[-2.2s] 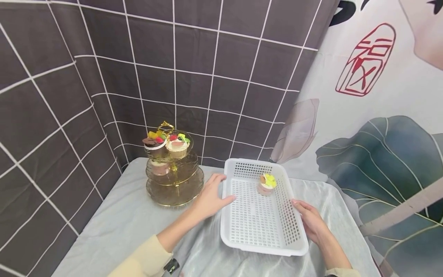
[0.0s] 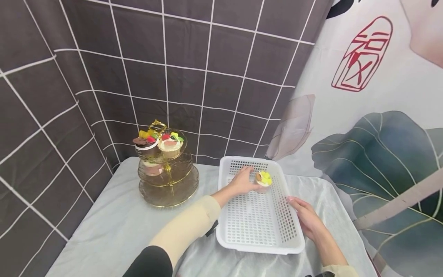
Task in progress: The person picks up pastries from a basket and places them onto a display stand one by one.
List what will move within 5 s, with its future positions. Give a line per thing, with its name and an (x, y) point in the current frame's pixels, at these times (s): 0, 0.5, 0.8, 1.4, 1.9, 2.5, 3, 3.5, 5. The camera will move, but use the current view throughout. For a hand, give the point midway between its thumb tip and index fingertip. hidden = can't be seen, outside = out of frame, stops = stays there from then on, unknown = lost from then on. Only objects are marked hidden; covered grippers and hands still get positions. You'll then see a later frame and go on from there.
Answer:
pink cupcake with yellow topping: (263, 182) (263, 181) (263, 182) (263, 186) (262, 190) (261, 192) (264, 190) (265, 181) (212, 174)
left hand: (261, 177) (262, 181) (263, 182) (264, 183) (267, 187) (267, 191) (269, 190) (269, 181) (214, 173)

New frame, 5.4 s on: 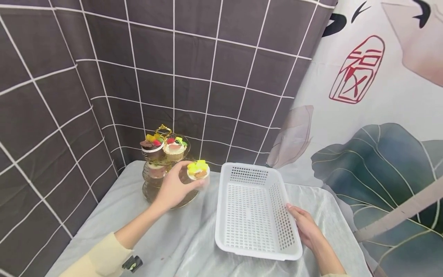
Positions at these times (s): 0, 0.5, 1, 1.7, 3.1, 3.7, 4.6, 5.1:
pink cupcake with yellow topping: (198, 172) (189, 173) (183, 173) (180, 171) (180, 170) (180, 171) (177, 174) (177, 175)
left hand: (200, 173) (189, 173) (183, 173) (180, 171) (180, 169) (180, 172) (177, 177) (178, 183)

